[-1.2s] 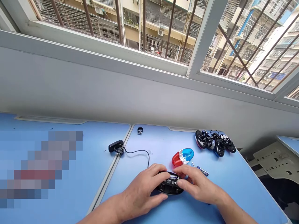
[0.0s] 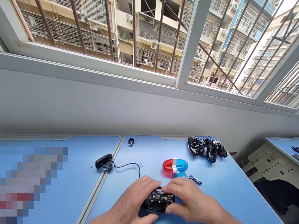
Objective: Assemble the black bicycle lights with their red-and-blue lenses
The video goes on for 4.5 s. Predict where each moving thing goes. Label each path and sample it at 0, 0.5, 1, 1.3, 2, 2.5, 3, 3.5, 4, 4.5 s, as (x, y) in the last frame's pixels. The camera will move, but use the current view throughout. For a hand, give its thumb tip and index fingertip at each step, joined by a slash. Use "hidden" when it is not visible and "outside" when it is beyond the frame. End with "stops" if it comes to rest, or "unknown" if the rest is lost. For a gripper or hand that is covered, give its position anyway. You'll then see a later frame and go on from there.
black oval bicycle light base with wired switch: (158, 200) (158, 200) (158, 199) (158, 199) (158, 199) (155, 202) (153, 214) (150, 217) (151, 218) (157, 200)
blue and black battery: (195, 180) (195, 180) (195, 180) (195, 180) (195, 175) (184, 194) (170, 202) (168, 203) (166, 203) (167, 187)
left hand: (146, 214)/(162, 191) (147, 213)/(161, 187) (145, 211)/(157, 194) (145, 213)/(158, 193) (145, 215)/(162, 190) outside/(159, 180) outside/(160, 201) outside/(160, 184) outside/(165, 184) outside/(161, 170)
right hand: (166, 215)/(161, 194) (187, 162)/(182, 164) (192, 157)/(188, 159) (195, 166)/(194, 168) (199, 175)/(196, 177) (186, 195)/(183, 190) (169, 204)/(170, 198) (167, 204)/(167, 200) (165, 205)/(165, 199) (166, 186)/(166, 179)

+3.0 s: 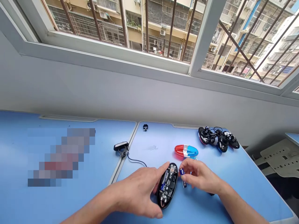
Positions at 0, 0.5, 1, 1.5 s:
black oval bicycle light base with wired switch: (167, 185) (165, 188) (165, 189) (169, 176)
blue and black battery: (183, 178) (181, 178) (179, 178) (180, 165)
left hand: (158, 215)/(172, 177) (156, 213)/(172, 164) (154, 219)/(176, 164) (166, 199)/(174, 153)
right hand: (181, 180)/(181, 176) (179, 180)/(179, 177) (177, 181)/(177, 176) (178, 166)/(178, 160)

